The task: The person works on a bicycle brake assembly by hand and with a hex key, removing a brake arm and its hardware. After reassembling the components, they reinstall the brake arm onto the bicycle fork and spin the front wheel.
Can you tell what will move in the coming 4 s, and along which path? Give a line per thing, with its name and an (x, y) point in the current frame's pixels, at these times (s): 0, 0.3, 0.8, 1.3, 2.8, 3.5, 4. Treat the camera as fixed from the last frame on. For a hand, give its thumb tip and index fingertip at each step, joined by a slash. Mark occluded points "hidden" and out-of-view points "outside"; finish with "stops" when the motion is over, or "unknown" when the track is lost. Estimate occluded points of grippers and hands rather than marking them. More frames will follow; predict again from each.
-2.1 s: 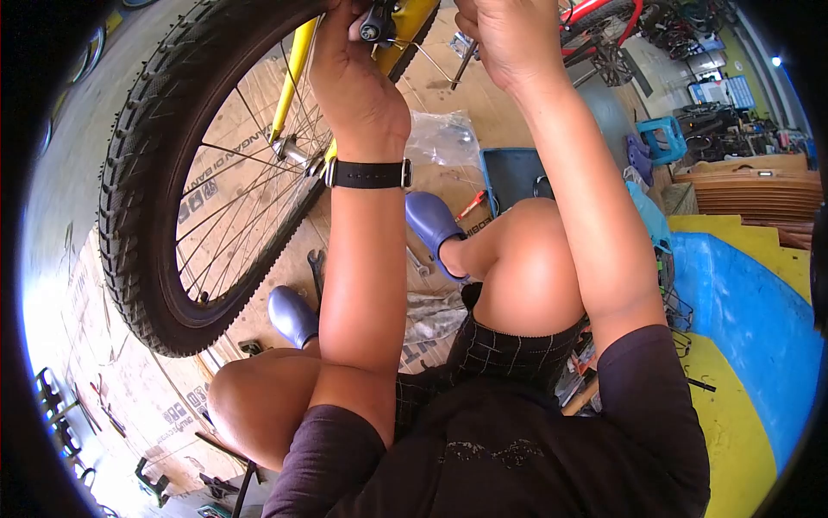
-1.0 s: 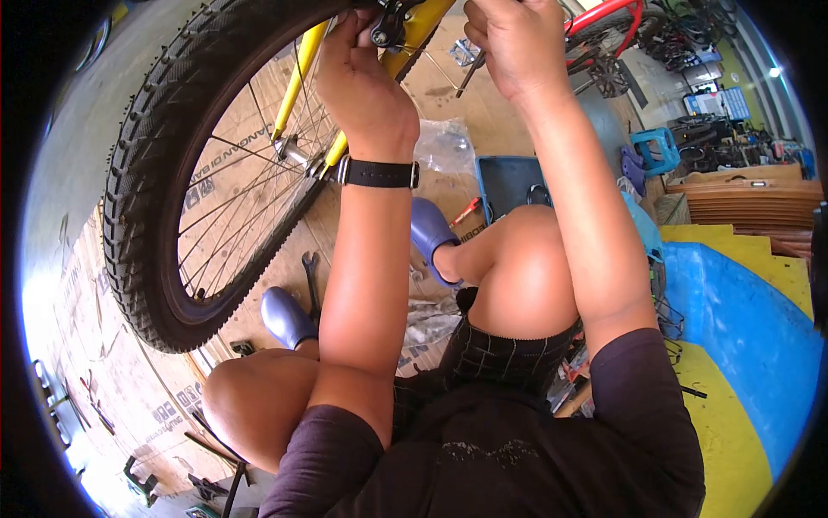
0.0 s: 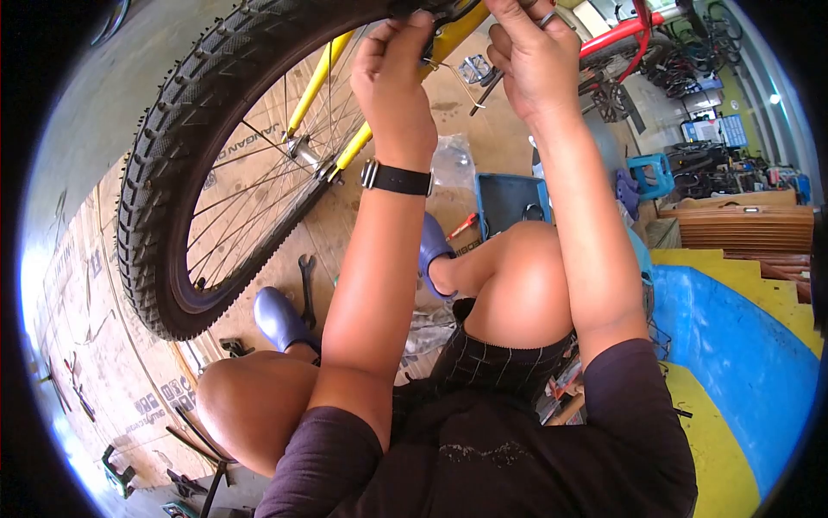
metal hex key: (497, 79) (504, 82) (565, 65) (557, 61) (519, 85) (522, 83) (512, 89)
black brake arm: (435, 21) (444, 12) (460, 6) (447, 9) (463, 8) stops
left hand: (413, 25)/(411, 12) (457, 20)/(422, 12) (447, 13)/(430, 18) (431, 12)/(421, 10) (447, 13)/(430, 16) stops
right hand: outside outside (581, 39)/(558, 35) (610, 62)/(599, 35) (539, 104)/(532, 101) (543, 103)/(539, 102) (529, 108)/(525, 104)

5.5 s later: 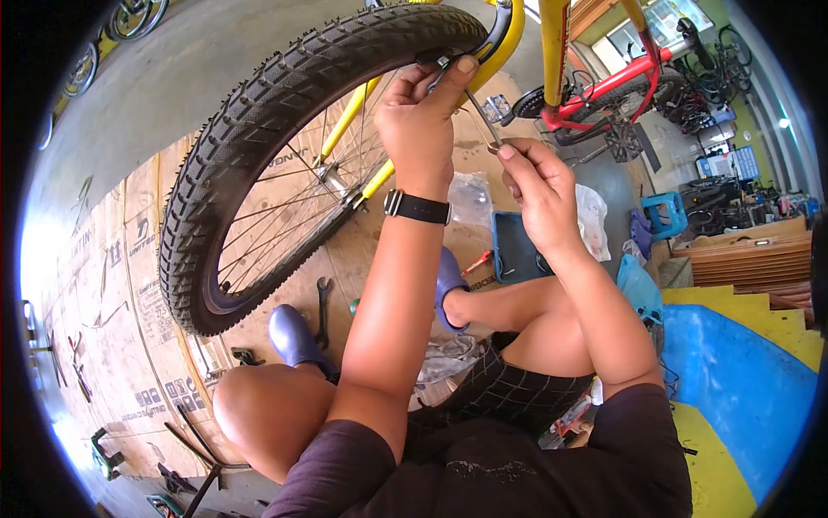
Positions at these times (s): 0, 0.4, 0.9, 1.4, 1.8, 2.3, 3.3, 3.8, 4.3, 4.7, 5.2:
metal hex key: (486, 124) (491, 124) (494, 125) (495, 126) (496, 127) (499, 128) (497, 123) (503, 126) (511, 122) (506, 122) (503, 119)
left hand: (467, 67)/(443, 61) (468, 66)/(442, 59) (436, 57)/(440, 90) (444, 54)/(441, 63) (442, 52)/(441, 61) (440, 52)/(442, 69) (443, 52)/(447, 73) (443, 53)/(445, 70) (442, 52)/(440, 64) (442, 53)/(442, 68) (419, 65)/(424, 57)
right hand: (503, 152)/(495, 154) (515, 148)/(501, 141) (522, 151)/(505, 141) (521, 151)/(500, 140) (521, 150)/(497, 138) (522, 147)/(498, 149) (515, 130)/(498, 159) (527, 124)/(511, 155) (537, 146)/(522, 136) (517, 139)/(528, 156) (513, 139)/(533, 161)

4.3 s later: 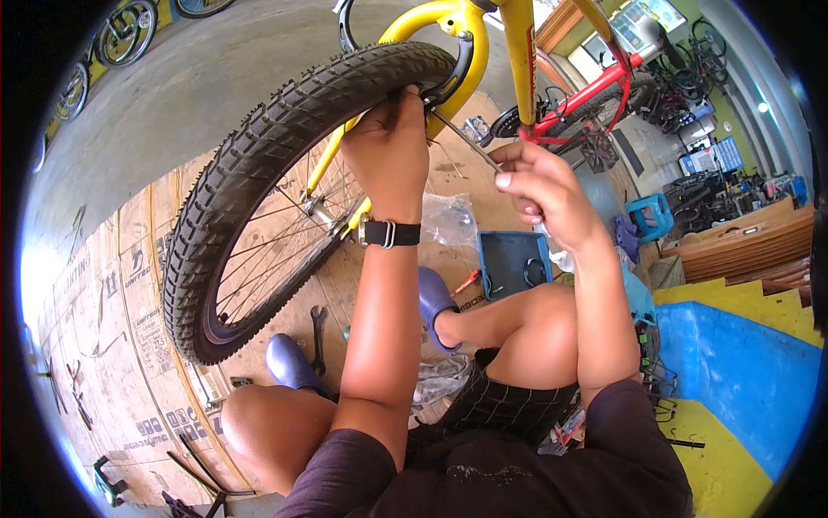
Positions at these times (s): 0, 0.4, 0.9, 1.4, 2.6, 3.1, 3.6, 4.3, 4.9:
metal hex key: (479, 150) (475, 150) (473, 147) (475, 149) (472, 148) (526, 114) (514, 89) (509, 91) (439, 125)
left hand: (411, 89)/(411, 99) (411, 90)/(413, 103) (391, 102)/(396, 93) (394, 96)/(400, 86) (395, 98)/(401, 89) (390, 104)/(394, 89) (388, 106)/(391, 92) (386, 105)/(398, 93) (392, 101)/(403, 96)
right hand: (504, 171)/(491, 163) (486, 166)/(498, 181) (482, 166)/(504, 184) (484, 162)/(499, 187) (487, 157)/(478, 161) (511, 146)/(505, 139) (491, 101)/(487, 97) (485, 104)/(482, 100) (442, 132)/(440, 113)

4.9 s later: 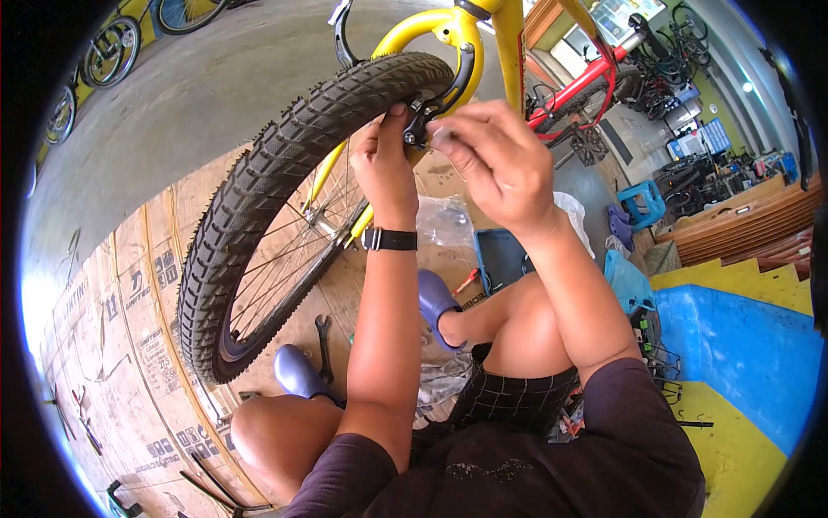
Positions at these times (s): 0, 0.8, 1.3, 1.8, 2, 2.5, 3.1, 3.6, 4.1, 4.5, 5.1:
metal hex key: (444, 135) (476, 100) (502, 77) (505, 80) (510, 90) (501, 75) (501, 72) (554, 102) (530, 92) (539, 124) (541, 129)
black brake arm: (452, 95) (452, 91) (450, 90) (448, 93) (453, 98) (448, 92) (449, 92) (448, 94) (453, 99) (464, 115) (468, 118)
left hand: (391, 111)/(402, 105) (407, 107)/(407, 111) (401, 100)/(408, 109) (380, 108)/(405, 107) (393, 112)/(412, 106) (447, 106)/(430, 111) (443, 112)/(419, 102) (441, 148)/(400, 117) (456, 159)/(429, 135) (447, 135)/(419, 115) (464, 140)/(439, 111)
right hand: (447, 141)/(444, 123) (454, 115)/(467, 132) (489, 85)/(463, 119) (499, 86)/(472, 92) (501, 95)/(486, 90) (487, 88)/(474, 73) (488, 85)/(471, 74) (529, 102)/(517, 92) (485, 85)/(480, 59) (490, 144)/(499, 74) (486, 138)/(503, 76)

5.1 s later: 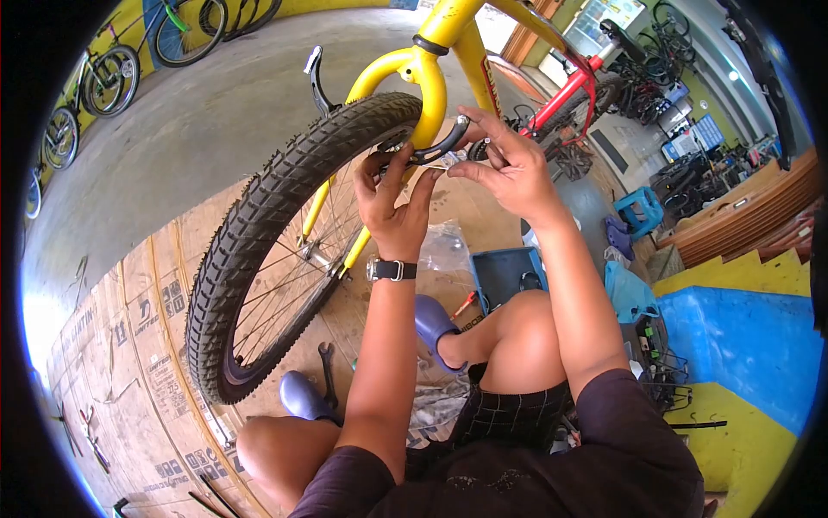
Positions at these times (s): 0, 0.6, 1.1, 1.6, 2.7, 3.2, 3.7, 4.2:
metal hex key: (502, 155) (502, 155) hidden hidden hidden (425, 152) (447, 155) (437, 175)
black brake arm: (435, 152) (438, 158) (441, 157) (437, 152) (418, 161) (402, 137) (405, 137) (421, 130)
left hand: (436, 172)/(408, 148) (443, 168)/(410, 147) (450, 179)/(414, 154) (437, 175)/(405, 149) (405, 179)/(373, 166) (380, 172)/(371, 154) (378, 170)/(373, 152) (417, 189)/(399, 173)
right hand: (452, 169)/(460, 110) (456, 161)/(460, 118) (461, 162)/(467, 119) (472, 149)/(477, 108) (478, 130)/(453, 88) (439, 82)/(421, 111) (439, 82)/(422, 114) (455, 85)/(413, 106)

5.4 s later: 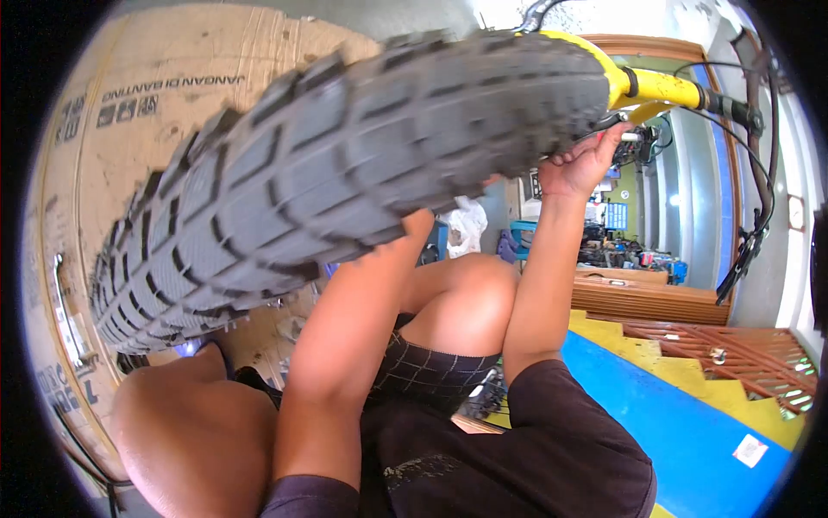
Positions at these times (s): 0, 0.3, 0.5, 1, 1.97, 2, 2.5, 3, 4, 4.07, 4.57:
black brake arm: (603, 123) (569, 138) (568, 142) (643, 220) (643, 220) (643, 220) (643, 220) (643, 220) (643, 220) (643, 220) hidden
bicycle front wheel with knobby tire: (343, 181) (343, 181) (343, 181) (343, 181) (401, 219) (402, 227) (431, 282) (544, 382) (512, 374) stops
left hand: (499, 148)/(496, 116) (509, 147)/(508, 115) (520, 135)/(519, 103) (566, 306)/(579, 293) (577, 339)/(614, 252) (575, 348)/(608, 264) (581, 352)/(595, 310) (670, 364)/(816, 282) (583, 353)/(614, 235) stops
right hand: (632, 131)/(587, 99) (625, 152)/(578, 106) (616, 156)/(576, 122) (651, 203)/(649, 186) (651, 293)/(648, 256) (648, 290)/(645, 254) (651, 280)/(648, 260) (647, 245)/(636, 222) (621, 247)/(608, 223) (626, 251)/(617, 228) (636, 226)/(626, 204)

